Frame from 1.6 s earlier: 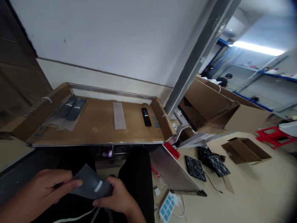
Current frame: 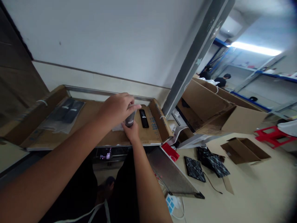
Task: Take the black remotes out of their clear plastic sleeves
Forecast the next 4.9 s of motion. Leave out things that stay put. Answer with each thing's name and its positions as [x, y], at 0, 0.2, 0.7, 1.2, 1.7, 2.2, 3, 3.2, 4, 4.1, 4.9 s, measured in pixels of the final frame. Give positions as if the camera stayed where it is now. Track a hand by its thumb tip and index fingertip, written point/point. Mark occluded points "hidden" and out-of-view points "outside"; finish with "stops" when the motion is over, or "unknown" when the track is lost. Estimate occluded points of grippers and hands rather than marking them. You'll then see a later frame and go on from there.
black remote with white label: [130, 118] [131, 118] [130, 118] [129, 119] [129, 119] [135, 115] [137, 119] stops
clear plastic sleeve: [131, 115] [131, 114] [130, 111] [128, 110] [126, 108] [117, 116] [106, 126] stops
left hand: [138, 106]/[132, 108] [137, 106]/[133, 110] [140, 97]/[134, 98] [140, 97]/[129, 100] [137, 90]/[123, 97] unknown
right hand: [122, 123]/[125, 122] [122, 123]/[125, 123] [123, 123]/[126, 121] [123, 124]/[125, 120] [123, 123]/[126, 121] [132, 121]/[139, 114] [111, 157]/[110, 153] [104, 169]/[105, 160] [98, 169]/[100, 161] [95, 169]/[97, 160] [100, 169]/[102, 159]

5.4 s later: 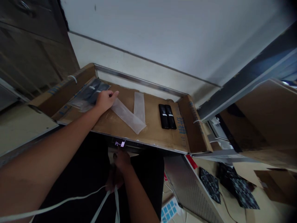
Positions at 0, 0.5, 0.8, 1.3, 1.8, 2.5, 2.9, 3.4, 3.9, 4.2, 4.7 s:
right hand: [115, 155]/[118, 145] [115, 155]/[118, 145] [116, 155]/[119, 146] [111, 155]/[112, 146] [114, 155]/[117, 146] [117, 152]/[123, 141] [116, 154]/[120, 145] stops

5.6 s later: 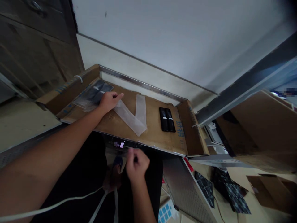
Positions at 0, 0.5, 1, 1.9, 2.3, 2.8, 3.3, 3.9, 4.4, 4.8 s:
clear plastic sleeve: [129, 118] [127, 112] [130, 112] [133, 111] [133, 112] [133, 112] [133, 112] [133, 112] [149, 112] [162, 112]
left hand: [122, 94]/[116, 101] [117, 89]/[111, 98] stops
right hand: [130, 148]/[128, 154] [142, 123]/[144, 127] [149, 119]/[148, 123] [152, 118]/[151, 120] stops

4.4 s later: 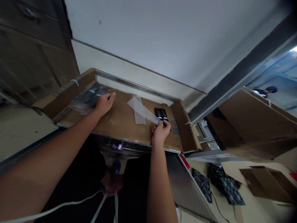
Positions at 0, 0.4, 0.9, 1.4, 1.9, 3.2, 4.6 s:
clear plastic sleeve: [145, 113] [157, 112] [151, 112] [144, 111] stops
black remote with white label: [98, 95] [98, 95] [98, 95] [98, 95] [98, 95] [133, 116] [157, 115]
clear plastic sleeve: [93, 101] [93, 101] [93, 101] [93, 101] [93, 101] [132, 126] [105, 109]
left hand: [115, 94]/[111, 102] [114, 94]/[112, 102] [114, 94]/[112, 102] [115, 94]/[112, 102] [116, 97]/[113, 103] [137, 118]/[133, 116] [95, 87]/[100, 89]

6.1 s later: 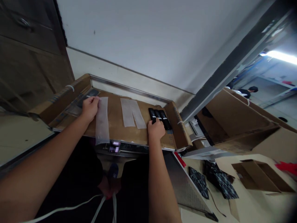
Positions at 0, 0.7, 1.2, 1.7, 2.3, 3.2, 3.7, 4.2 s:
clear plastic sleeve: [102, 120] [102, 120] [118, 116] [123, 114] stops
black remote in clear sleeve: [85, 97] [85, 97] [85, 97] [85, 97] [85, 97] [97, 101] stops
left hand: [99, 98]/[101, 101] [99, 98]/[101, 100] [113, 97]/[114, 95] [111, 108]/[110, 107] [103, 113]/[103, 112] [101, 109]/[96, 102] stops
right hand: [153, 121]/[156, 120] [152, 119]/[151, 121] [150, 118]/[148, 123] [149, 118]/[147, 122] [151, 118]/[148, 123] [120, 154]/[122, 146] [117, 154]/[119, 145] [115, 149]/[121, 144]

